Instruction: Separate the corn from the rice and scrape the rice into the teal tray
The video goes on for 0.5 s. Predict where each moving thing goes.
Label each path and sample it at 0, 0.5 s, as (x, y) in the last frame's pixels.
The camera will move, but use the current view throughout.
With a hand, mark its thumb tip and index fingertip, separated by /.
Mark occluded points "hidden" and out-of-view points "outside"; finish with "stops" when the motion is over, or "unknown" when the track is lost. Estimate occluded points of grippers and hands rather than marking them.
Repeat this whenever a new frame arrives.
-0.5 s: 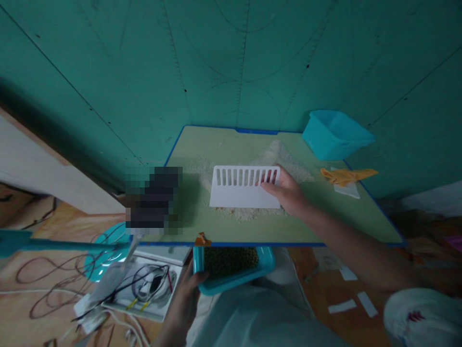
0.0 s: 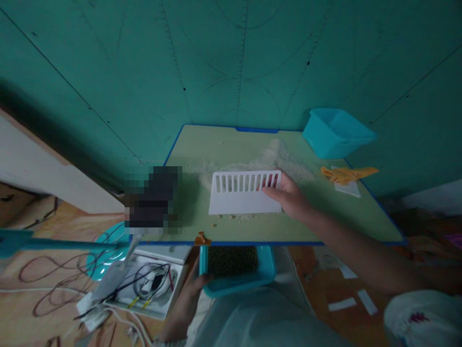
right hand: (260, 189)/(265, 181) (262, 198)/(266, 191)

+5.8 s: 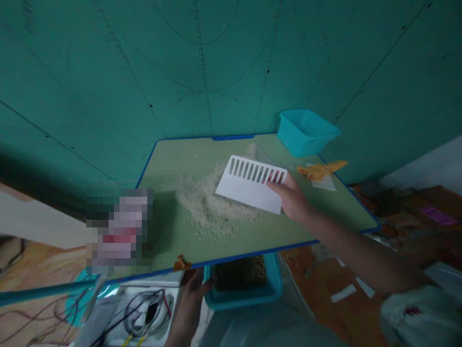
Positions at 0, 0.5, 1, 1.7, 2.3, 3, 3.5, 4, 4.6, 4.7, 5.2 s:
white slotted scraper: (252, 184) (250, 198) (255, 205) (254, 209) (253, 218) (258, 228) (265, 212) (283, 155) (266, 148) (277, 146) (263, 160)
teal tray with corn kernels: (242, 280) (242, 280) (244, 281) (236, 284) (235, 281) (235, 281) (234, 281) stops
pile of white rice: (214, 196) (211, 195) (218, 190) (228, 184) (228, 184) (228, 184) (228, 184) (228, 184) (229, 196) stops
left hand: (214, 275)/(213, 263) (216, 280)/(217, 258) (216, 290)/(216, 262) (209, 290)/(205, 259) (208, 290)/(207, 265) (207, 289)/(207, 264) (207, 288)/(206, 263) (203, 284)/(199, 259) (201, 285)/(198, 262) (201, 287)/(199, 262) (199, 276)/(200, 272)
right hand: (265, 184)/(271, 178) (264, 195)/(268, 188) (270, 203)/(273, 196) (269, 205)/(271, 199) (269, 213)/(271, 206) (274, 222)/(275, 215) (282, 209)/(284, 201) (291, 153)/(300, 147) (276, 150)/(284, 144) (285, 147)/(295, 140) (270, 161)/(277, 155)

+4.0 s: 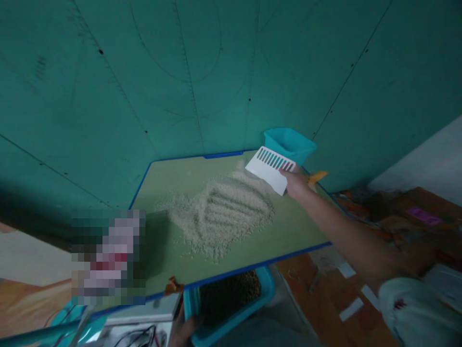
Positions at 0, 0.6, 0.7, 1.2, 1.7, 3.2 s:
white slotted scraper: (270, 170) (253, 165) (263, 162) (252, 175) (217, 194) (251, 175)
left hand: (198, 309)/(194, 282) (196, 311)/(193, 285) (195, 313)/(194, 285) (194, 301)/(195, 297) (197, 313)/(200, 293) unknown
right hand: (276, 168)/(284, 162) (261, 167)/(268, 161) (270, 163)/(279, 156) (259, 176)/(264, 170) (236, 206)/(228, 204) (260, 181)/(264, 175)

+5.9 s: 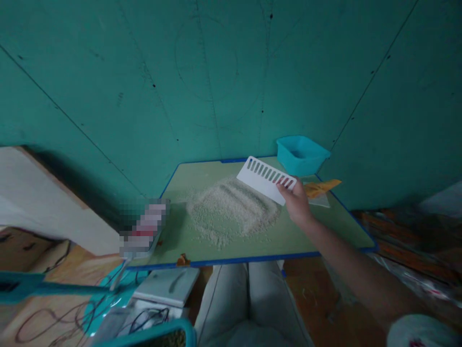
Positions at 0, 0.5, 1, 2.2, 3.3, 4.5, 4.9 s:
white slotted scraper: (266, 180) (264, 191) (283, 197) (275, 139) (252, 167) (269, 177) (281, 160)
right hand: (277, 183)/(282, 180) (274, 184)/(271, 176) (266, 163)/(260, 183) (278, 143)/(274, 134) (263, 178)/(253, 178) (280, 197)/(266, 184) (291, 181)/(280, 167)

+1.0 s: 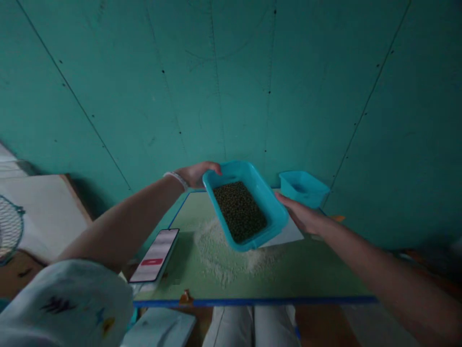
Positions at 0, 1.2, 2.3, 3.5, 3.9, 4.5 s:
white slotted scraper: (288, 229) (278, 175) (259, 198) (276, 208) (286, 193) (326, 180)
pile of white rice: (226, 254) (226, 254) (233, 239) (234, 240) (231, 240) (231, 240)
right hand: (270, 197)/(266, 215) (281, 179)/(277, 171) (270, 209)/(260, 209) (287, 230)/(272, 216) (296, 213)/(285, 199) (316, 176)/(320, 176)

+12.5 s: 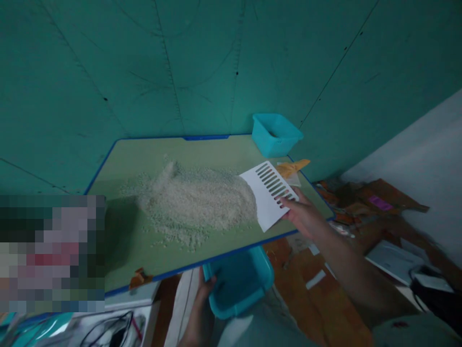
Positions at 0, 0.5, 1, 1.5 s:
white slotted scraper: (268, 194) (265, 219) (274, 245) (279, 188)
plain teal tray: (239, 281) (235, 283) (228, 285) (237, 282)
right hand: (277, 197)/(282, 193) (271, 231)/(274, 224) (290, 259)/(285, 246) (292, 191)/(294, 189)

